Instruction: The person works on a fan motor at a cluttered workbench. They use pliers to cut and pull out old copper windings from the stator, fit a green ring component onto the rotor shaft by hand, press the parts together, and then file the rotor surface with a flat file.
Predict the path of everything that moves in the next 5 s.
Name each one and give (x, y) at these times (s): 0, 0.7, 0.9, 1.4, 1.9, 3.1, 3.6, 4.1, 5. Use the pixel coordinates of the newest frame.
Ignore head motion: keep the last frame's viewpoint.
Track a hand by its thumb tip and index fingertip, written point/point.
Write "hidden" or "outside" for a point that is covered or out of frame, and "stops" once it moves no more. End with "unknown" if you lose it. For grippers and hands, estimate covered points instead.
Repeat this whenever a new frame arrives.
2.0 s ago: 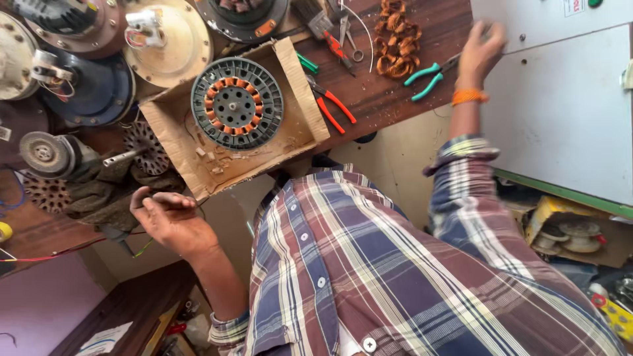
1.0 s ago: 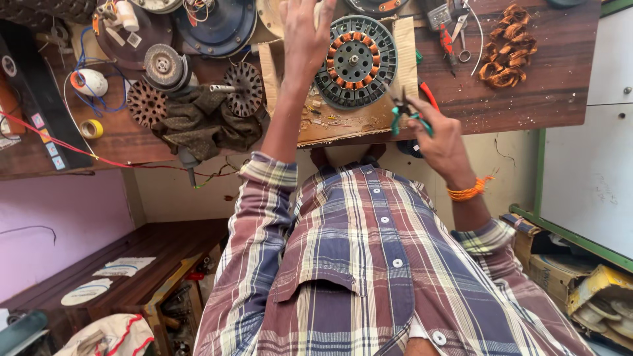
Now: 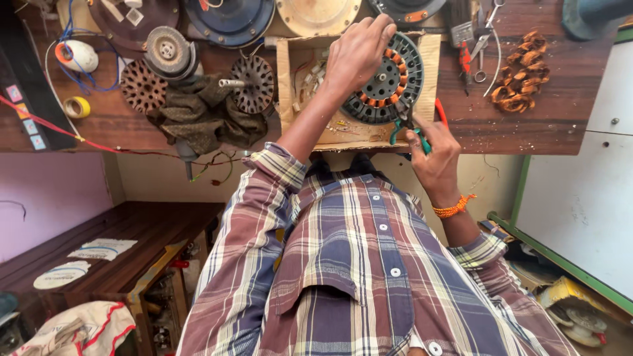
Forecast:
teal-handled pliers: (409, 124) (486, 139) (506, 123) (506, 118) (402, 119) (480, 127) (511, 119) (417, 122) (410, 113)
round fan stator with copper windings: (382, 77) (371, 78) (363, 77) (365, 71) (367, 72) (370, 75) (363, 72) (364, 74) (371, 74)
copper wire coil: (399, 93) (496, 115) (519, 105) hidden hidden hidden hidden hidden hidden
copper wire coil: hidden hidden hidden hidden (383, 95) (490, 96) hidden hidden hidden
left hand: (391, 28)/(385, 26) (369, 22)/(365, 19) (375, 113)/(393, 51) (372, 114)/(389, 33) (366, 29)/(369, 21) (371, 34)/(372, 23) (357, 120)/(400, 46) (362, 45)/outside (363, 37)/(373, 31)
right hand: (409, 133)/(418, 113) (473, 130)/(485, 138) (498, 112)/(510, 119) (507, 125)/(507, 108) (409, 133)/(406, 109) (464, 123)/(472, 129) (521, 118)/(517, 109) (421, 134)/(421, 109) (406, 124)/(418, 100)

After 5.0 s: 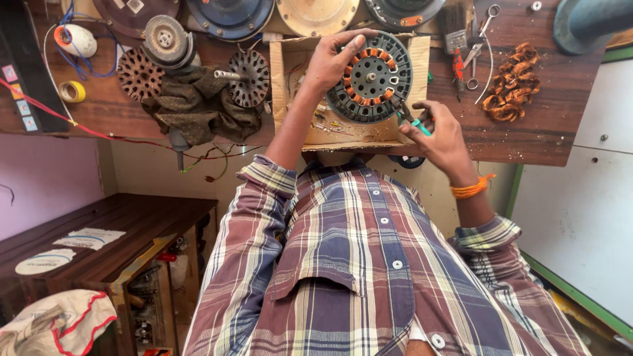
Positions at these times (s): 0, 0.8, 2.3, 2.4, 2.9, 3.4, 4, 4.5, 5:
teal-handled pliers: (407, 116) (507, 131) (405, 122) (406, 119) (407, 117) (510, 117) (417, 122) (408, 116) (406, 116)
copper wire coil: (388, 95) (517, 102) hidden hidden hidden hidden hidden hidden hidden
copper wire coil: hidden hidden (386, 96) (386, 95) (400, 97) hidden hidden hidden hidden
left hand: (363, 40)/(373, 35) (360, 124)/(380, 61) (362, 40)/(371, 38) (364, 40)/(372, 37) (364, 34)/(370, 33) (352, 127)/(392, 58) (360, 28)/(350, 5) (362, 39)/(373, 35) (366, 37)/(376, 35)
right hand: (402, 126)/(414, 104) (493, 123)/(502, 136) (402, 132)/(403, 110) (403, 129)/(412, 109) (396, 122)/(401, 120) (515, 100)/(528, 102) (418, 131)/(424, 108) (409, 127)/(409, 104) (408, 126)/(405, 101)

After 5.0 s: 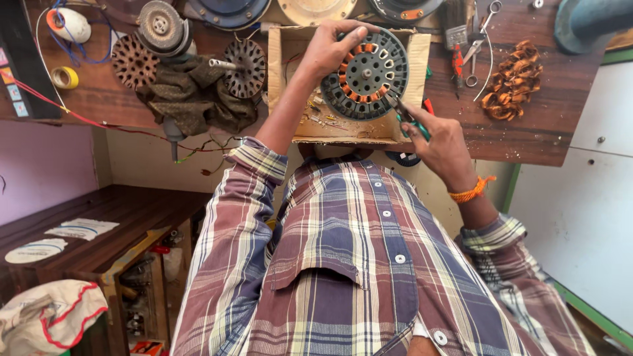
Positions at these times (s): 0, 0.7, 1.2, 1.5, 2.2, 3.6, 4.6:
teal-handled pliers: (404, 113) (407, 117) (406, 107) (415, 106) (414, 109) (497, 116) (411, 110)
round fan stator with copper windings: (365, 73) (367, 72) (370, 64) (372, 62) (383, 68) (362, 67) (369, 67)
copper wire coil: (383, 90) (384, 91) (391, 82) (394, 80) (404, 87) hidden hidden
left hand: (366, 31)/(376, 29) (366, 30)/(377, 30) (373, 21)/(380, 0) (377, 19)/(387, 11) (384, 23)/(375, 23) (377, 106)/(412, 31) (362, 24)/(374, 21)
right hand: (406, 123)/(403, 98) (405, 132)/(416, 128) (399, 115)/(408, 108) (425, 128)/(421, 88) (405, 112)/(415, 110) (503, 119)/(506, 114) (406, 113)/(410, 89)

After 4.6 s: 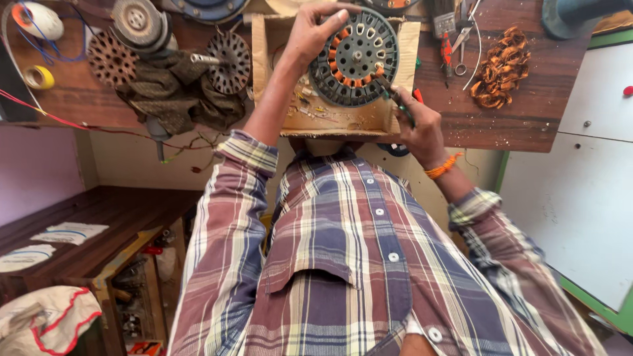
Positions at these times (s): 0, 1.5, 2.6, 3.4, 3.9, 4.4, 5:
teal-handled pliers: (398, 101) (502, 105) (398, 98) (423, 107) (494, 105) (456, 103) (390, 97)
copper wire coil: hidden hidden (376, 70) (426, 88) hidden hidden hidden
left hand: (346, 14)/(358, 10) (329, 15)/outside (354, 11)/(362, 5) (350, 13)/(356, 10) (338, 108)/(370, 38) (358, 102)/(369, 14) (338, 21)/(349, 7)
right hand: (393, 104)/(396, 80) (511, 99)/(508, 93) (395, 112)/(397, 91) (414, 104)/(421, 101) (498, 94)/(510, 95) (466, 111)/(469, 97) (399, 112)/(396, 92)

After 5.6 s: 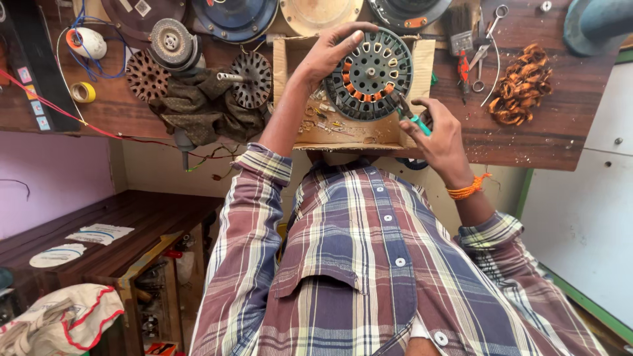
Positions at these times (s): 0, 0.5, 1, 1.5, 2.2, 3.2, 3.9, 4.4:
teal-handled pliers: (409, 115) (407, 116) (512, 123) (435, 120) (407, 114) (405, 113) (502, 122) (471, 115)
copper wire coil: (389, 89) (397, 96) (521, 99) hidden hidden hidden hidden hidden
copper wire coil: hidden hidden hidden hidden (383, 87) (399, 87) hidden hidden
left hand: (363, 35)/(376, 31) (365, 32)/(378, 28) (346, 126)/(384, 61) (371, 80)/(350, 8) (354, 34)/(357, 41) (363, 29)/(374, 20) (345, 124)/(380, 61) (373, 83)/(358, 12)
right hand: (401, 122)/(414, 97) (402, 119)/(406, 110) (508, 113)/(523, 118) (442, 128)/(449, 111) (405, 120)/(408, 100) (399, 112)/(406, 104) (510, 122)/(517, 113) (473, 128)/(480, 112)

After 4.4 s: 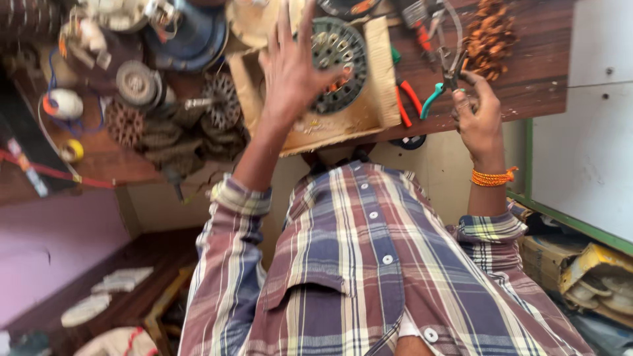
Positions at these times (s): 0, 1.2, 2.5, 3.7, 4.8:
teal-handled pliers: (450, 81) (383, 91) (488, 71) (382, 90) (456, 72)
copper wire coil: hidden hidden hidden (352, 71) (461, 36)
left hand: (343, 73)/(308, 7) (320, 26)/(332, 18) (332, 110)/(341, 22) (316, 26)/(326, 17) (313, 27)/(322, 18)
right hand: (455, 93)/(459, 76) (384, 106)/(380, 87) (505, 65)/(505, 59) (385, 99)/(379, 78) (443, 75)/(450, 68)

